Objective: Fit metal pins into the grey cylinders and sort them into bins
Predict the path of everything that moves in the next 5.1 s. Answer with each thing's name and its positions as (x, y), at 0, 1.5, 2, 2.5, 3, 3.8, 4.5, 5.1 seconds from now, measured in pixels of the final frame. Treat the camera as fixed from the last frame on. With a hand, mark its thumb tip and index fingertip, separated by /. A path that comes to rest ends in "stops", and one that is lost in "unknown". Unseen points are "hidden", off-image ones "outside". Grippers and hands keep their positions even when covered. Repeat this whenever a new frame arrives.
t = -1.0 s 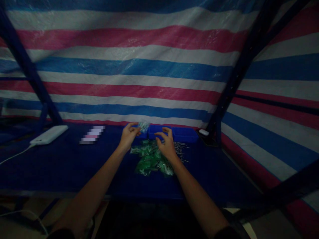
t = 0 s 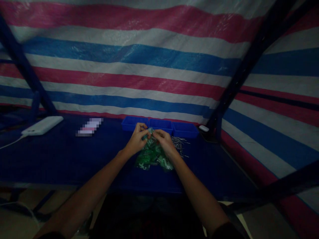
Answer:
small clear bag of green parts: (149, 134) (141, 124) (141, 124) (141, 124) hidden hidden hidden hidden
small clear bag of green parts: hidden hidden hidden (155, 140) (155, 132) (153, 132) (138, 122) (138, 122)
left hand: (147, 137)/(150, 136) (142, 122)/(140, 117) (155, 146)/(155, 141) (155, 146)/(155, 139) (148, 130)/(151, 130) (150, 133)/(151, 131) (150, 138)/(152, 138) (154, 137)/(154, 133)
right hand: (154, 133)/(151, 133) (168, 132)/(165, 130) (167, 131)/(165, 130) (163, 131)/(163, 130) (163, 126)/(158, 131) (156, 131)/(154, 136) (152, 118)/(155, 113) (158, 142)/(159, 136)

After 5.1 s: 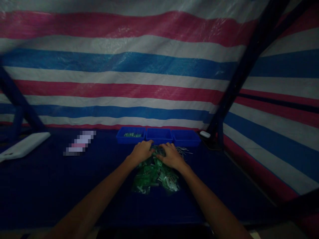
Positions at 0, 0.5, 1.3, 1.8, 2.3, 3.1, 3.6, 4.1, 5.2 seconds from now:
small clear bag of green parts: (157, 151) (159, 143) (135, 129) (134, 130) (134, 130) (134, 130) hidden hidden hidden
small clear bag of green parts: hidden hidden (158, 149) (157, 148) (155, 142) (157, 143) (134, 129) (134, 129) hidden
small clear bag of green parts: hidden hidden hidden hidden hidden hidden (159, 157) (158, 155) (135, 126)
left hand: (152, 150)/(152, 145) (155, 147)/(157, 147) (136, 134)/(135, 131) (153, 148)/(153, 146) (150, 140)/(151, 152) (149, 141)/(152, 148) (147, 139)/(151, 146) (156, 161)/(157, 156) (134, 129)/(132, 127)
right hand: (156, 156)/(158, 148) (163, 139)/(161, 144) (162, 144)/(159, 142) (159, 155)/(159, 146) (163, 147)/(155, 144) (162, 147)/(154, 142) (171, 145)/(169, 143) (173, 146)/(174, 144) (164, 144)/(159, 141)

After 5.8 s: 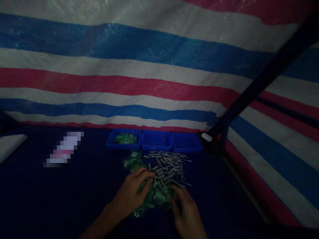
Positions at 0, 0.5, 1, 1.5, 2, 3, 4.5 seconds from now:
small clear bag of green parts: (162, 195) (153, 173) (179, 155) hidden hidden hidden hidden
small clear bag of green parts: hidden hidden hidden (156, 191) (158, 184) (113, 134) (125, 138)
small clear bag of green parts: (140, 207) (140, 207) (140, 207) (140, 207) (140, 207) (140, 207) (126, 202)
left hand: (151, 179)/(155, 179) (148, 175)/(151, 175) (160, 200)/(164, 181) (165, 210)/(168, 188) (162, 193)/(167, 193) (113, 138)/(112, 132) (111, 192)/(108, 181)
right hand: (174, 198)/(169, 187) (159, 188)/(154, 182) (172, 161)/(172, 149) (162, 178)/(161, 161) (169, 181)/(164, 176) (161, 179)/(155, 174) (128, 222)/(125, 217)

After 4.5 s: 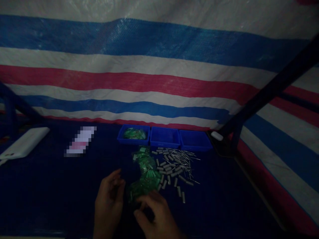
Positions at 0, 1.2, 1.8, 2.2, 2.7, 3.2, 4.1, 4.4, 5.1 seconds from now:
small clear bag of green parts: (136, 193) (139, 181) (134, 134) (134, 134) hidden hidden hidden hidden hidden
small clear bag of green parts: (146, 165) (146, 165) (146, 165) (142, 158) (143, 168) (147, 165) (134, 133) hidden hidden
left hand: (123, 182)/(120, 172) (134, 174)/(134, 179) (139, 162)/(138, 161) (135, 159)/(130, 153) (134, 166)/(135, 166) (141, 165)/(142, 167) (136, 163)/(137, 159) (142, 159)/(141, 160) (147, 167)/(151, 165)
right hand: (139, 211)/(136, 205) (147, 191)/(140, 174) (159, 188)/(158, 181) (157, 184)/(157, 179) (150, 169)/(148, 165) (155, 180)/(143, 175) (154, 171)/(151, 168) (152, 173)/(149, 169) (158, 172)/(153, 165)

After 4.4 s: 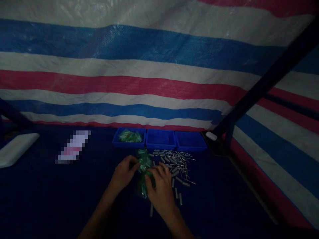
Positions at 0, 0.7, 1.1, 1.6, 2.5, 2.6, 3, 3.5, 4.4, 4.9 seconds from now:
small clear bag of green parts: (145, 164) (146, 169) (147, 159) (155, 129) (139, 135) (140, 135) (133, 137) hidden hidden hidden
left hand: (139, 163)/(138, 164) (143, 171)/(148, 168) (143, 160)/(146, 156) (145, 135)/(150, 133) (138, 135)/(140, 132) (140, 137)/(140, 133) (144, 161)/(146, 153) (145, 161)/(150, 158) (145, 162)/(149, 158) (143, 159)/(147, 157)
right hand: (149, 177)/(146, 172) (155, 175)/(149, 168) (159, 172)/(152, 159) (165, 136)/(157, 131) (200, 125)/(192, 118) (203, 125)/(195, 117) (193, 125)/(186, 121) (157, 153)/(154, 153) (156, 158)/(154, 163) (154, 161)/(151, 155)

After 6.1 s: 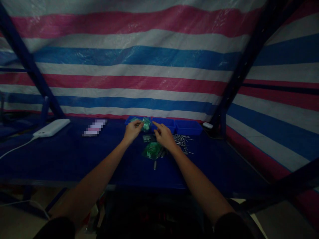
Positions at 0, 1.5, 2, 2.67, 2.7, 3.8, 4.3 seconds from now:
small clear bag of green parts: (146, 124) (139, 121) hidden hidden hidden hidden hidden
small clear bag of green parts: (148, 138) (150, 130) (158, 128) (157, 127) (156, 128) (151, 129) (145, 117)
left hand: (144, 123)/(144, 123) (150, 132)/(149, 131) (151, 132)/(154, 129) (151, 130)/(154, 127) (152, 130)/(155, 127) (149, 124)/(153, 132) (146, 116)/(144, 115)
right hand: (156, 130)/(152, 122) (155, 130)/(155, 127) (160, 126)/(160, 123) (161, 122)/(156, 127) (161, 123)/(156, 127) (156, 131)/(152, 130) (156, 131)/(154, 129)

